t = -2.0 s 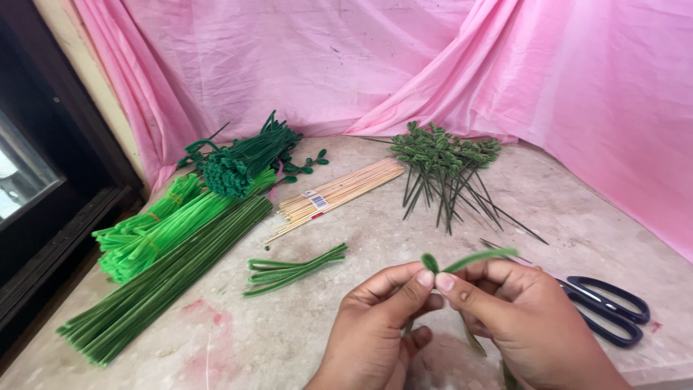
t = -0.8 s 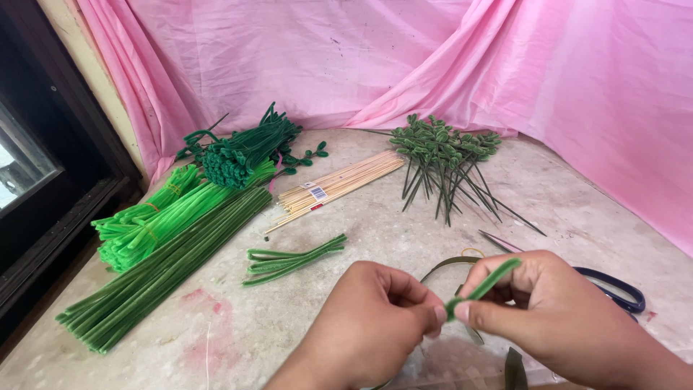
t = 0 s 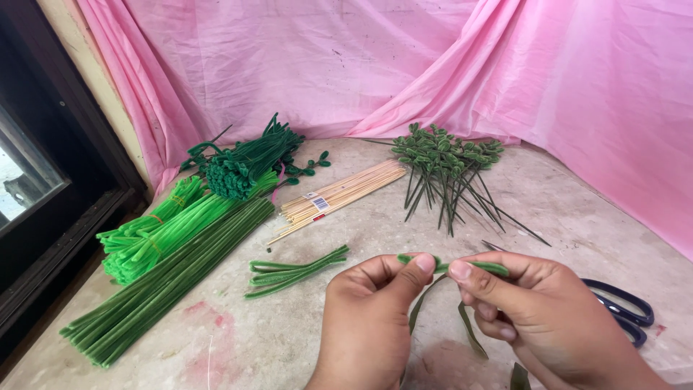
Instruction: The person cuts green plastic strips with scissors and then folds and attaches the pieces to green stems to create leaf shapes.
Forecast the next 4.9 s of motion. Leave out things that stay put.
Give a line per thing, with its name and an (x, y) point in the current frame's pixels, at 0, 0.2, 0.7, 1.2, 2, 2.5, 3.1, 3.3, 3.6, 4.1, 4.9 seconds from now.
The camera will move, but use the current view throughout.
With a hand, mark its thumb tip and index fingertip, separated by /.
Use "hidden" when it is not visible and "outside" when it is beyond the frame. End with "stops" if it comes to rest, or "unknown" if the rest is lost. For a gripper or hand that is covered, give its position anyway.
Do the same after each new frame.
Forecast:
green pipe cleaner piece: (444, 268) (453, 274) (453, 276) (440, 279) (435, 320) (437, 325) (437, 306) (441, 309) (442, 336) (443, 321) (392, 258)
left hand: (431, 259)/(418, 289) (443, 272)/(439, 286) (451, 277)/(445, 293) (441, 286)/(441, 300) (439, 337)/(435, 349) (448, 347)/(437, 357) (436, 323)/(449, 332) (444, 324)/(450, 330) (446, 349)/(438, 358) (435, 337)/(451, 349) (394, 278)/(385, 297)
right hand: (457, 272)/(448, 282) (465, 276)/(457, 290) (457, 276)/(443, 291) (452, 284)/(443, 289) (439, 318)/(444, 331) (433, 311)/(424, 333) (456, 312)/(426, 306) (452, 307)/(458, 332) (457, 337)/(486, 350) (462, 338)/(437, 335) (408, 268)/(392, 264)

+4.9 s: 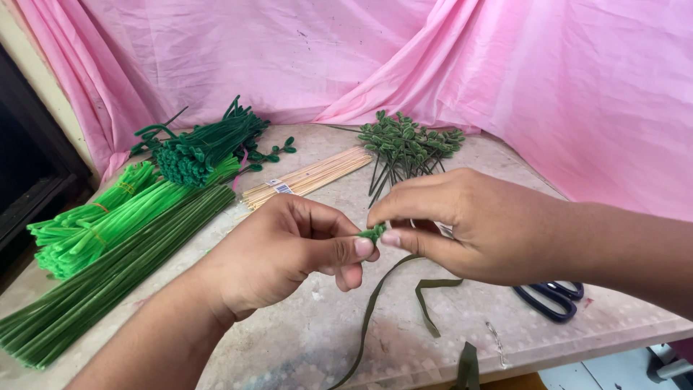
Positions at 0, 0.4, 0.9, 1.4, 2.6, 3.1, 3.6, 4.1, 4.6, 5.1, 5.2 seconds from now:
green pipe cleaner piece: (372, 233) (376, 252) (376, 250) (380, 271) hidden hidden (345, 241) stops
green pipe cleaner piece: hidden hidden hidden hidden hidden (295, 262) (328, 227) (336, 206) (342, 214) (331, 229) (327, 224)
left hand: (373, 253)/(364, 272) (373, 258)/(370, 279) (376, 264)/(367, 281) (323, 283)/(314, 305) (262, 251)/(269, 261) (282, 261)/(289, 268) (273, 250)/(277, 225) (348, 210)/(351, 210) (346, 225)/(351, 231) (336, 205)/(335, 213) (324, 186)/(321, 196)
right hand: (388, 243)/(372, 240) (396, 260)/(414, 266) (392, 259)/(379, 258) (396, 278)/(403, 300) (290, 242)/(290, 248) (308, 258)/(311, 266) (367, 214)/(370, 224) (346, 202)/(338, 202) (347, 208)/(353, 215) (354, 192)/(358, 203) (345, 188)/(350, 199)

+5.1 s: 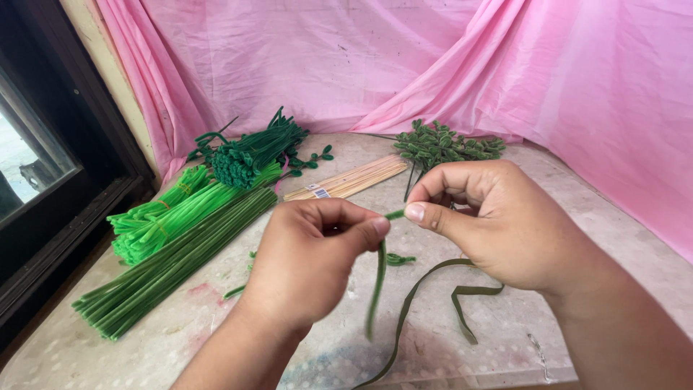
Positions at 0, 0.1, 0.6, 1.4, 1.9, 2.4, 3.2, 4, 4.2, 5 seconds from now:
green pipe cleaner piece: (382, 247) (379, 242) (377, 221) (384, 216) (385, 242) (363, 231) (372, 237) (364, 228) (355, 230) (358, 245)
left hand: (388, 224)/(386, 231) (377, 206)/(374, 215) (370, 178)/(374, 186) (375, 194)/(380, 246) (382, 235)/(366, 265) (354, 223)/(334, 247) (360, 228)/(332, 246) (353, 221)/(360, 222) (344, 217)/(357, 240) (352, 245)/(352, 259)
right hand: (405, 212)/(409, 222) (396, 207)/(401, 218) (385, 205)/(387, 205) (387, 221)/(389, 232) (389, 245)/(392, 253) (370, 235)/(375, 242) (383, 242)/(386, 249) (375, 233)/(374, 238) (369, 237)/(369, 243) (366, 247)/(366, 249)

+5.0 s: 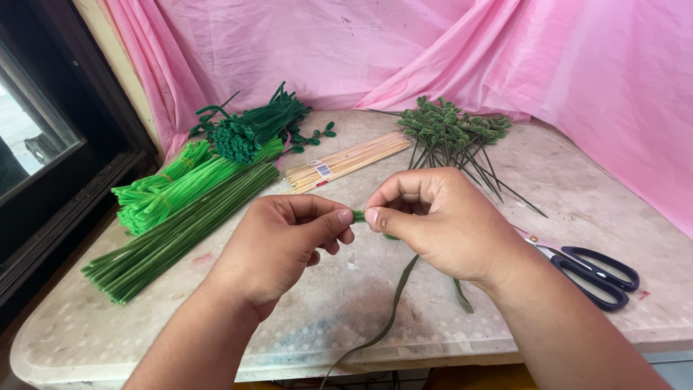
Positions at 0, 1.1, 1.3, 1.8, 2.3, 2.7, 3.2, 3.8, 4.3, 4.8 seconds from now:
green pipe cleaner piece: (358, 217) (367, 210) (366, 200) (376, 229) (382, 215) (396, 201) (418, 233) (434, 239) (453, 211) (445, 199)
left hand: (352, 216)/(351, 231) (359, 213)/(358, 202) (354, 204)/(354, 192) (362, 231)/(361, 242) (376, 229)/(373, 230) (389, 219)/(387, 221) (404, 212)/(409, 222) (421, 216)/(424, 231) (427, 222)/(434, 234) (440, 212)/(437, 202)
right hand: (366, 219)/(367, 221) (376, 212)/(373, 211) (376, 202)/(374, 200) (391, 229)/(385, 241) (384, 207)/(382, 205) (402, 210)/(391, 191) (416, 210)/(414, 228) (430, 224)/(430, 218) (443, 230)/(446, 238) (452, 216)/(448, 216)

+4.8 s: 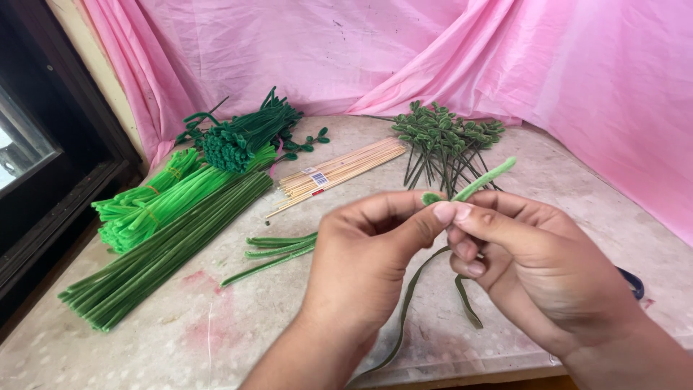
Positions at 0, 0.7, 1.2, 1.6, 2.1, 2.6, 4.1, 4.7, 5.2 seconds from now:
green pipe cleaner piece: (455, 198) (439, 231) (434, 247) (437, 268) (453, 199) (443, 206) (431, 242) (445, 210) (433, 188)
left hand: (452, 212)/(447, 202) (435, 256)/(430, 274) (407, 271)/(406, 282) (412, 297)/(416, 306) (438, 214)/(432, 202) (425, 210)/(425, 218) (432, 256)/(424, 274) (442, 224)/(445, 239) (429, 202)/(423, 219)
right hand: (460, 216)/(456, 216) (441, 245)/(440, 258) (423, 268)/(424, 285) (429, 283)/(425, 296) (454, 215)/(446, 206) (431, 217)/(420, 213) (428, 252)/(440, 270) (440, 218)/(445, 237) (435, 180)/(476, 215)

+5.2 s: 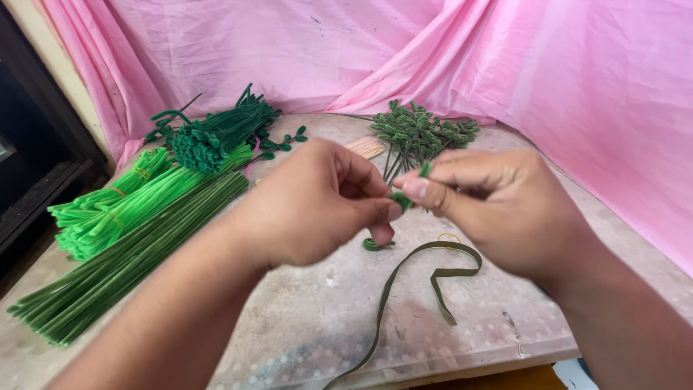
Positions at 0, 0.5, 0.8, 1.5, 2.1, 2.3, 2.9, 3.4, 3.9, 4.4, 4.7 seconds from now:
green pipe cleaner piece: (404, 196) (393, 147) (385, 159) (397, 138) (398, 127) (388, 126) (382, 145) (363, 239) (365, 249) (366, 258) (366, 258)
green pipe cleaner piece: hidden hidden hidden hidden hidden hidden hidden hidden (282, 246) (314, 172) (336, 181)
left hand: (400, 210)/(394, 228) (389, 160)/(372, 158) (378, 176)/(373, 170) (389, 156)/(383, 147) (397, 141)/(388, 135) (382, 140)/(383, 133) (373, 155)/(374, 153) (298, 222)/(305, 232) (268, 257)/(274, 252) (266, 228)/(254, 197) (333, 188)/(335, 183)
right hand: (406, 188)/(446, 223) (396, 122)/(408, 107) (400, 148)/(398, 122) (428, 140)/(415, 144) (421, 119)/(422, 141) (410, 133)/(395, 101) (408, 138)/(413, 165) (378, 236)/(382, 252) (305, 236)/(301, 236) (359, 177)/(358, 186) (354, 176)/(360, 193)

